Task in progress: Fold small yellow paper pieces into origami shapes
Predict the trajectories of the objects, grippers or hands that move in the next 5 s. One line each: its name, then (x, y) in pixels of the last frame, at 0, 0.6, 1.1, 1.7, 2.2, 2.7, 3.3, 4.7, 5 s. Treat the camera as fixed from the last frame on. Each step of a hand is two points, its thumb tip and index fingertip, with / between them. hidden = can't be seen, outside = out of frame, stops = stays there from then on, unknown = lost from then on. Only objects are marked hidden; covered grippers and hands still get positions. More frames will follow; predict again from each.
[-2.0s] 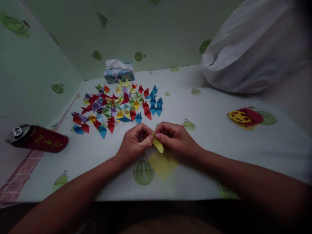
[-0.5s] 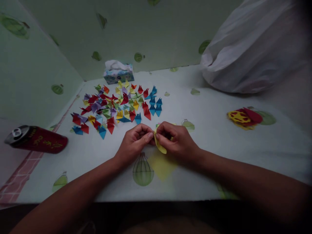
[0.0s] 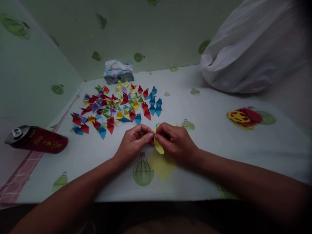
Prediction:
partly folded yellow origami paper: (158, 144) (158, 146) (158, 145) (157, 145) (158, 145) (158, 147) (159, 146) (155, 134) (155, 133)
left hand: (157, 135)/(153, 134) (158, 136)/(153, 136) (159, 136)/(153, 135) (155, 136)/(152, 136) (155, 136)/(152, 137) (155, 136)/(152, 137) (154, 135)/(153, 137) (148, 132)/(148, 135) (148, 133)/(146, 135)
right hand: (156, 135)/(159, 139) (157, 137)/(159, 141) (157, 136)/(158, 142) (154, 138)/(157, 140) (153, 137)/(157, 138) (155, 137)/(157, 140) (156, 137)/(159, 140) (162, 134)/(162, 134) (159, 129)/(162, 129)

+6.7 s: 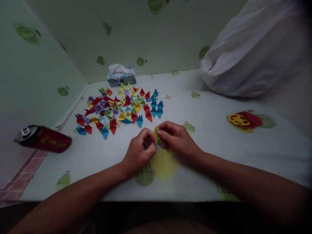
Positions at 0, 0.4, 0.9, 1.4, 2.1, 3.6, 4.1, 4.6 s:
partly folded yellow origami paper: (157, 134) (158, 133) (155, 140) (156, 143) (154, 142) (151, 162) stops
left hand: (155, 144)/(153, 143) (154, 145)/(154, 144) (155, 133)/(153, 133) (158, 134)/(155, 137) (156, 134)/(154, 136) (149, 127)/(149, 131) stops
right hand: (156, 131)/(158, 134) (156, 133)/(159, 134) (156, 136)/(158, 138) (154, 137)/(156, 136) (155, 133)/(158, 136) (152, 147)/(157, 150) (148, 157)/(149, 152) (144, 171)/(148, 159)

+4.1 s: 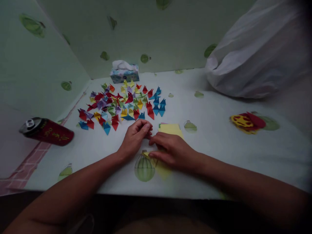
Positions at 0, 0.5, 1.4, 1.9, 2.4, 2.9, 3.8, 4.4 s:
partly folded yellow origami paper: (151, 158) (152, 158) (162, 136) (160, 139) (158, 137) (155, 140) stops
left hand: (152, 124)/(151, 128) (151, 123)/(150, 128) (160, 132)/(157, 133) (162, 134)/(157, 136) (159, 131)/(153, 133) (159, 132)/(154, 134) (159, 132)/(155, 135) (158, 130)/(156, 135)
right hand: (150, 154)/(150, 149) (145, 167)/(149, 155) (161, 135)/(164, 137) (160, 137)/(163, 138) (158, 128)/(160, 135) (155, 134)/(159, 135) (156, 134)/(160, 138) (157, 135)/(160, 138)

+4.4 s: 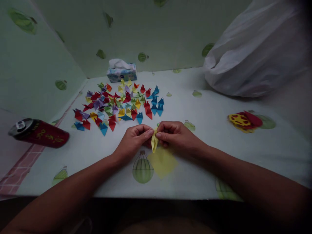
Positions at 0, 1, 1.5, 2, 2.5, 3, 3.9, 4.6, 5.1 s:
partly folded yellow origami paper: (155, 141) (153, 141) (154, 143) (153, 145) (153, 146) (153, 132) stops
left hand: (156, 130)/(154, 135) (157, 132)/(153, 136) (158, 133)/(153, 137) (158, 136)/(155, 138) (160, 139)/(156, 140) (158, 135)/(155, 131) (149, 125)/(147, 125) (151, 127)/(149, 128) (149, 124)/(148, 123)
right hand: (155, 135)/(158, 138) (155, 135)/(157, 139) (155, 137)/(159, 141) (155, 134)/(162, 142) (156, 134)/(160, 140) (159, 127)/(162, 133) (158, 134)/(162, 141) (155, 135)/(159, 143) (156, 135)/(159, 140)

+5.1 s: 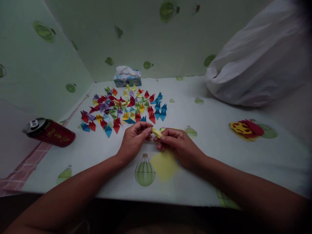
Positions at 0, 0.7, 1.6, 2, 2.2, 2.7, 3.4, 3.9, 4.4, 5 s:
partly folded yellow origami paper: (157, 133) (156, 135) (154, 134) (155, 134) (154, 135) (159, 143) (160, 146) stops
left hand: (153, 128)/(152, 127) (155, 130)/(153, 129) (154, 129)/(150, 134) (153, 129)/(150, 132) (152, 129)/(148, 133) (157, 136)/(153, 138) (159, 138)/(156, 140) (159, 138)/(156, 141) (159, 139)/(156, 142) (160, 138)/(157, 139)
right hand: (159, 139)/(163, 144) (157, 140)/(160, 146) (155, 143)/(158, 148) (156, 143)/(157, 148) (155, 144)/(157, 148) (160, 134)/(162, 139) (157, 139)/(161, 140) (158, 139)/(162, 140) (160, 138)/(162, 141) (161, 138)/(164, 142)

